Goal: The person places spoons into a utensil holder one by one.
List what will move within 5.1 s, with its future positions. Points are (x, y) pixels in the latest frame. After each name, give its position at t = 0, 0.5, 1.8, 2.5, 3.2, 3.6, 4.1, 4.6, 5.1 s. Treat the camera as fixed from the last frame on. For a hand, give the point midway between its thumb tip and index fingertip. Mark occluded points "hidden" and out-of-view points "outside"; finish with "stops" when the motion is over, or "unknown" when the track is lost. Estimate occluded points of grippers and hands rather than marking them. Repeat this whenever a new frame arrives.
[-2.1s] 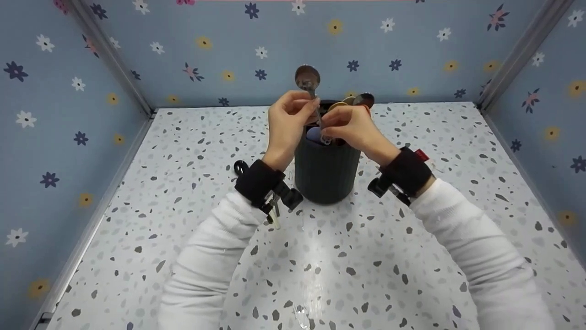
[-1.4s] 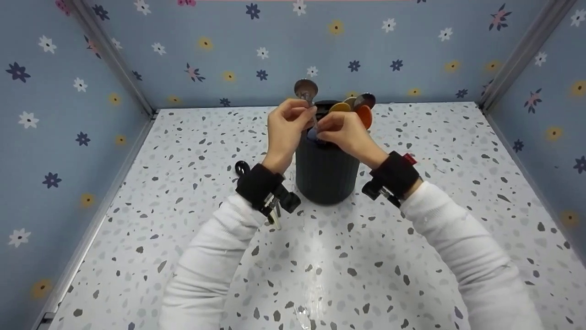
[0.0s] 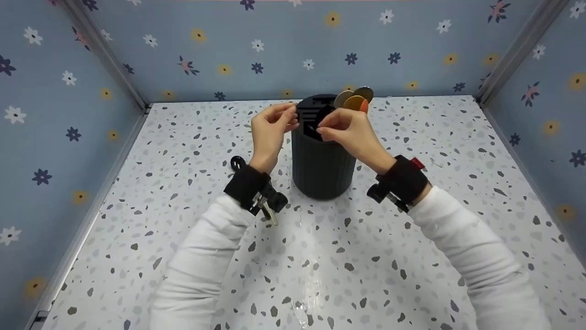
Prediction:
matte dark navy spoon: hidden hidden hidden (239, 204) (239, 204) (239, 203) (240, 203) (245, 201) (251, 199)
left hand: (289, 103) (273, 122) (253, 163) (239, 172) (234, 180) (234, 185) (235, 187) unknown
right hand: (313, 125) (312, 145) (306, 187) (312, 197) (318, 201) (321, 201) stops

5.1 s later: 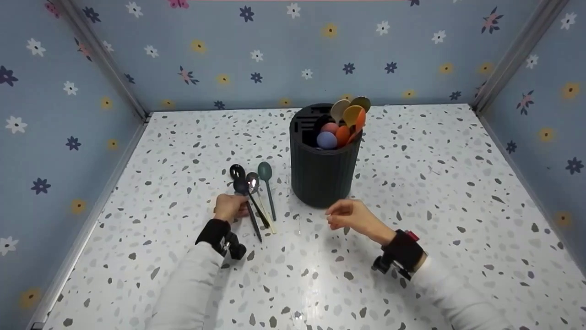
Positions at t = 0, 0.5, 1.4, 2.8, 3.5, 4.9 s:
matte dark navy spoon: (250, 207) (262, 206) (285, 210) (303, 204) (301, 186) (302, 136)
left hand: (240, 195) (253, 194) (277, 196) (293, 189) (293, 173) (295, 125)
right hand: (320, 213) (320, 214) (311, 221) (307, 222) (306, 207) (304, 165)

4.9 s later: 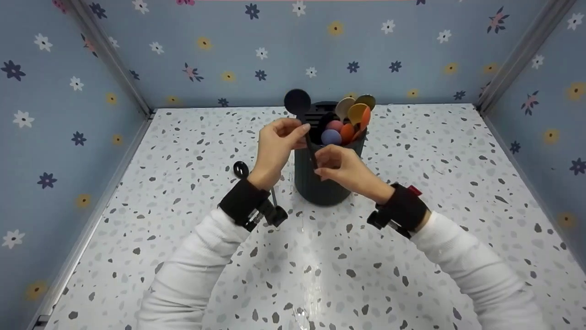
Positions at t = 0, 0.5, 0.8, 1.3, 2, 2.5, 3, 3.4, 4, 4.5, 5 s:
matte dark navy spoon: (307, 133) (309, 112) (307, 103) (306, 105) (303, 114) (316, 136) stops
left hand: (300, 122) (303, 103) (301, 92) (298, 93) (292, 108) (277, 127) (268, 145) (264, 157) (257, 168) (254, 176) (250, 180)
right hand: (309, 163) (308, 140) (306, 127) (304, 124) (303, 128) (302, 156) (302, 171) (306, 181) (310, 191) (314, 196) (318, 200)

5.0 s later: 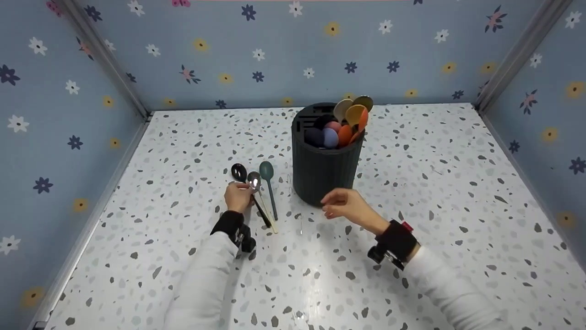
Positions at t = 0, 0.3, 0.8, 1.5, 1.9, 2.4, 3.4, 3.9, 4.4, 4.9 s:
glossy black spoon: (252, 195) (253, 196) (253, 196) (254, 198) (257, 196) (266, 193) (292, 192) (299, 184) (301, 170) (303, 139)
left hand: (248, 182) (246, 185) (245, 189) (245, 192) (251, 192) (260, 186) (284, 186) (292, 179) unknown
right hand: (317, 202) (319, 203) (320, 205) (320, 206) (320, 207) (318, 209) (302, 220) (305, 213) (305, 202) (306, 177)

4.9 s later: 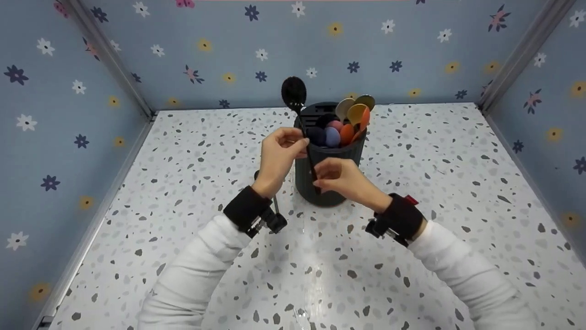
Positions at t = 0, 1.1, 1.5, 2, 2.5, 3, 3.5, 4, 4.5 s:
glossy black spoon: (305, 138) (310, 85) (310, 92) (310, 97) (309, 123) stops
right hand: (308, 175) (307, 121) (306, 119) (306, 118) (308, 127) (306, 147) (307, 169) (312, 182) (315, 193)

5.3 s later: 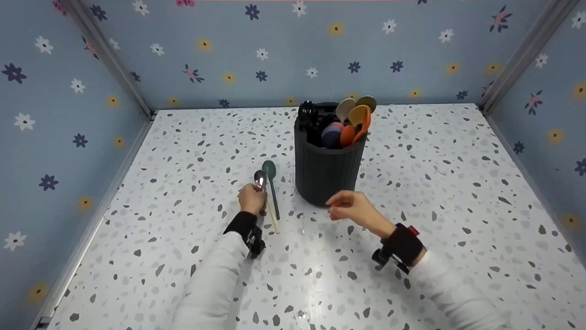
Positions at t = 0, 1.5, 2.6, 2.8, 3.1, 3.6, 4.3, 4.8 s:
steel spoon with cream handle: (267, 202) (264, 204) (282, 206) (287, 208) (296, 207) (304, 204) (315, 192) (322, 174)
left hand: (256, 188) (258, 192) (276, 192) (282, 192) (289, 192) (297, 187) (305, 172) (312, 154)
right hand: (322, 203) (323, 211) (313, 220) (310, 221) (305, 223) (306, 222) (310, 209) (312, 192)

